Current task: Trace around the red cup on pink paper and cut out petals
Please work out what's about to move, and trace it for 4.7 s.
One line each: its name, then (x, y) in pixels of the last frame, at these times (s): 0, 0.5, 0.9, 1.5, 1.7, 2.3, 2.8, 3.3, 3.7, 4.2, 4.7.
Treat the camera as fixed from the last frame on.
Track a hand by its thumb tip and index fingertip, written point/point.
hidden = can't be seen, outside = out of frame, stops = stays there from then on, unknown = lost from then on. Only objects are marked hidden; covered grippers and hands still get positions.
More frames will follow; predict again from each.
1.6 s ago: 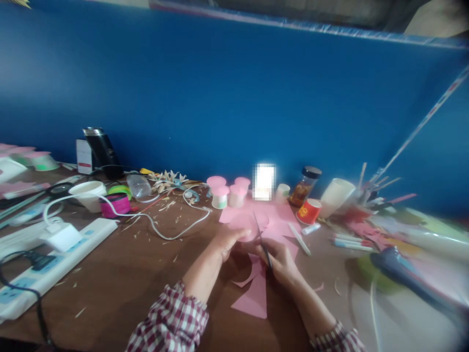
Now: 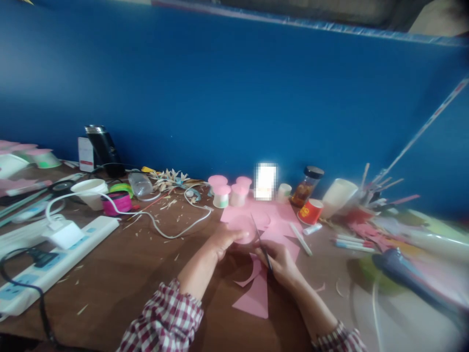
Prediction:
right hand: (256, 251)/(252, 248) (256, 251)/(252, 247) (256, 252)/(253, 248) (257, 252)/(253, 250) (257, 251)/(254, 251) (255, 253)/(256, 257) (254, 252)/(254, 256) (254, 253)/(251, 252) (255, 252)/(252, 252) (254, 253)/(254, 256) (254, 253)/(251, 253)

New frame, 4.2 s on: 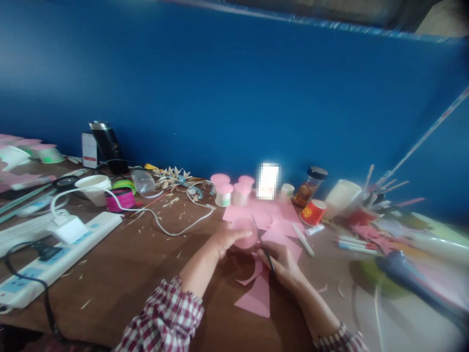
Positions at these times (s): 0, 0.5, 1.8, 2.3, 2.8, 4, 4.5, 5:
black-handled scissors: (262, 242) (261, 243) (259, 244) (260, 246) (259, 246) (263, 239) (271, 231) (270, 232)
pink paper circle: (244, 233) (244, 233) (241, 235) (241, 236) (241, 236) (239, 233) (234, 223) (231, 220)
left hand: (253, 232)/(250, 224) (252, 233)/(250, 226) (249, 235)/(246, 229) (249, 236)/(246, 231) (249, 237)/(247, 228) (247, 233)/(244, 226) (240, 221)/(240, 214) (234, 220)/(235, 215)
right hand: (257, 252)/(256, 255) (257, 252)/(253, 252) (255, 255)/(252, 255) (255, 255)/(254, 258) (255, 255)/(253, 257) (259, 249)/(256, 244) (269, 243)/(272, 231) (270, 243)/(273, 242)

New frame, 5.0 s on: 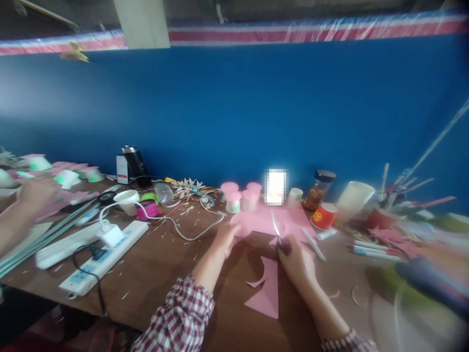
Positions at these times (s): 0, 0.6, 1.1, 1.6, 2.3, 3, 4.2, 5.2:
black-handled scissors: (278, 237) (272, 242) (291, 239) (326, 240) (324, 240) (325, 240) (317, 240) (311, 241)
pink paper circle: (240, 226) (215, 233) (229, 232) (242, 235) (268, 219) hidden hidden hidden
pink paper offcut with curved edge: (266, 292) (266, 292) (266, 292) (266, 292) (266, 292) (266, 292) (266, 292) (265, 281)
left hand: (244, 226)/(244, 221) (213, 231)/(213, 227) (231, 230)/(229, 222) (238, 234)/(241, 225) (265, 217)/(261, 211) (285, 229)/(286, 236) (265, 230)/(265, 234) (250, 283)/(253, 296)
right hand: (278, 247)/(282, 247) (269, 250)/(275, 247) (284, 236)/(286, 234) (330, 228)/(323, 229) (326, 227)/(321, 230) (327, 228)/(325, 230) (318, 227)/(315, 231) (312, 229)/(307, 232)

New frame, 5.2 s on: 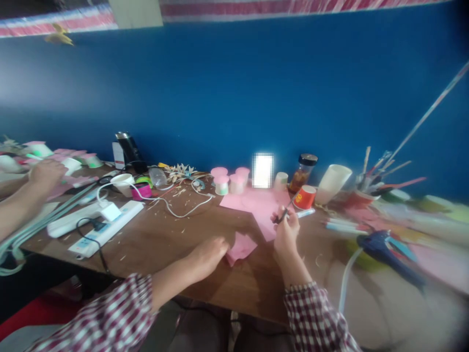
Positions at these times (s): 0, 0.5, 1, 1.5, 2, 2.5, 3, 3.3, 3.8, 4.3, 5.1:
black-handled scissors: (282, 216) (279, 215) (282, 215) (295, 216) (294, 215) (278, 211) (270, 211) (273, 211) (264, 213) (248, 215) (249, 217)
small pink paper sheet: (267, 221) (267, 221) (267, 221) (270, 223) (266, 227) (252, 200) (250, 206) (251, 204) (241, 202) (229, 194) (231, 197)
right hand: (282, 205)/(281, 209) (277, 205)/(276, 210) (280, 205)/(281, 208) (296, 205)/(296, 208) (296, 204)/(295, 207) (271, 206)/(276, 204) (261, 213)/(267, 207) (262, 212)/(270, 206) (256, 212)/(262, 207) (243, 221)/(244, 214) (244, 220)/(243, 215)

